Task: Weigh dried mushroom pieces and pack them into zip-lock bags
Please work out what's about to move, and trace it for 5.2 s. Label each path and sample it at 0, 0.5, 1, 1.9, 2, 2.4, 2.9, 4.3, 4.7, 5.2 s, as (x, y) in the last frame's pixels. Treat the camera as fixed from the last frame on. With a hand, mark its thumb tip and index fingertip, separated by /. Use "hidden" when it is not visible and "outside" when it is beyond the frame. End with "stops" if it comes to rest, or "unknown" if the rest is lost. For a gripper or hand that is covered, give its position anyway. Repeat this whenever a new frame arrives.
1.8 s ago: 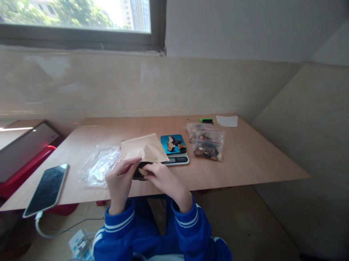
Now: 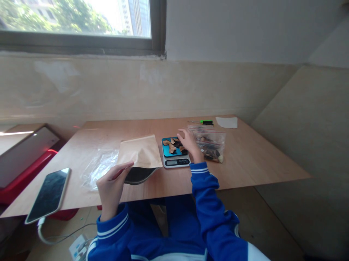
brown kraft paper pouch: (140, 155) (145, 151) (143, 154) (145, 152) (145, 150) (144, 148) stops
clear zip-lock bag: hidden hidden hidden hidden hidden hidden (106, 171) (151, 160) (148, 160) (145, 163)
left hand: (131, 168)/(131, 165) (138, 166)/(138, 162) (139, 168)/(141, 166) (140, 167)/(141, 164) (141, 166)/(142, 163) (142, 172)/(144, 167) (115, 175)/(116, 174) (143, 161)/(140, 163) (141, 161)/(138, 166) (139, 161)/(135, 167)
right hand: (178, 135)/(177, 131) (143, 176)/(136, 172) (131, 167)/(125, 160) (135, 170)/(129, 164) (138, 171)/(133, 168) (147, 178)/(140, 177) (149, 174)/(142, 174) (173, 153)/(173, 145) (173, 146)/(175, 137) (175, 146)/(175, 142)

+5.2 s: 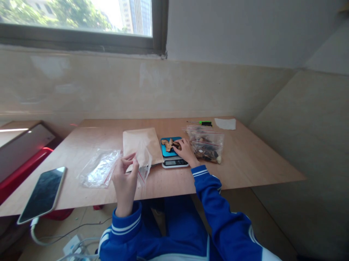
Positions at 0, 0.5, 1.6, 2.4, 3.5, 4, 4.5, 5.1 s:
handful of dried mushroom pieces: (177, 145) (176, 146) (151, 166) hidden (138, 172) (140, 171) (143, 170) hidden
tan and dark dried mushroom slices: (168, 148) (168, 148) (168, 148) (168, 148) (173, 147) (173, 148) (152, 155) (139, 165)
left hand: (137, 160)/(133, 167) (138, 162)/(132, 168) (140, 162)/(137, 167) (135, 161)/(133, 167) (129, 160)/(125, 168) (131, 160)/(127, 168) (134, 159)/(130, 166) (127, 159)/(124, 167)
right hand: (174, 147)/(174, 142) (174, 147)/(173, 146) (141, 163)/(146, 163) unknown

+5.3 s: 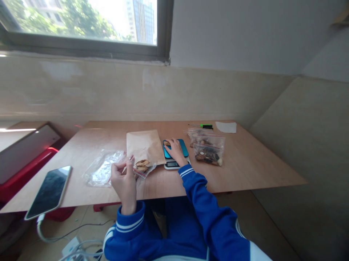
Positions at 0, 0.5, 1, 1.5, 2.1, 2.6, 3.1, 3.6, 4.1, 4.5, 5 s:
clear zip-lock bag: (143, 165) (145, 166) (145, 166) (147, 168) (151, 172) (155, 167) (164, 161) (160, 167) (165, 167) (162, 166) (159, 172)
dark-backed dried mushroom piece: (167, 144) (171, 144) (171, 142) (145, 159) (162, 172) hidden hidden hidden hidden hidden hidden
left hand: (130, 160)/(127, 167) (132, 160)/(128, 167) (133, 160)/(129, 167) (134, 159)/(131, 166) (140, 159)/(133, 166) (140, 158)/(148, 161) (152, 161)/(152, 160) (141, 159)/(141, 159) (147, 161)/(147, 163) (150, 162)/(148, 163) (152, 164)/(151, 164)
right hand: (166, 146)/(166, 141) (173, 142)/(171, 141) (173, 139)/(172, 139) (148, 154)/(145, 151) (162, 160)/(153, 154) (171, 150)/(170, 151) (182, 149)/(180, 150) (184, 152)/(181, 155) (189, 152)/(186, 155) (178, 155)/(179, 149) (161, 163)/(161, 164)

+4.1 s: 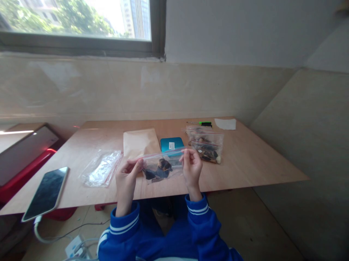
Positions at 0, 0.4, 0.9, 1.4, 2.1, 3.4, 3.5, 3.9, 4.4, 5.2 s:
clear zip-lock bag: (161, 166) (158, 166) (155, 171) (159, 170) (158, 169) (156, 170) (156, 170) (155, 173) (155, 172) (153, 171)
left hand: (143, 161)/(143, 163) (145, 162)/(144, 163) (147, 164)/(147, 164) (154, 165)/(153, 163) (157, 164)/(155, 163) (150, 165)/(149, 162) (150, 165)/(148, 162) (146, 165)/(144, 163) (145, 164)/(142, 162) (137, 163)/(136, 163)
right hand: (186, 150)/(183, 154) (175, 154)/(176, 147) (157, 163)/(157, 164) (163, 160)/(161, 164) (163, 158)/(161, 163) (162, 162)/(159, 167) (160, 163)/(158, 166) (162, 163)/(159, 168) (165, 162)/(162, 169) (165, 163)/(163, 164)

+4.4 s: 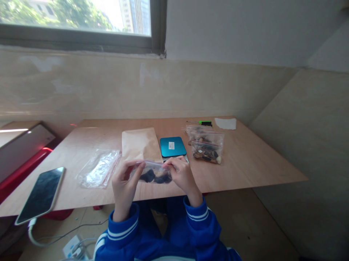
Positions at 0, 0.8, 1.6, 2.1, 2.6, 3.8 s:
clear zip-lock bag: (154, 173) (152, 172) (152, 173) (152, 170) (205, 148) (206, 155)
left hand: (144, 165)/(142, 163) (136, 164)/(135, 164) (131, 163)/(132, 165) (131, 163)/(134, 164) (126, 163)/(127, 162) (126, 170)/(123, 160)
right hand: (165, 163)/(162, 170) (166, 164)/(163, 165) (168, 162)/(167, 166) (164, 170)/(164, 162) (213, 151)/(214, 150) (204, 161)/(209, 154)

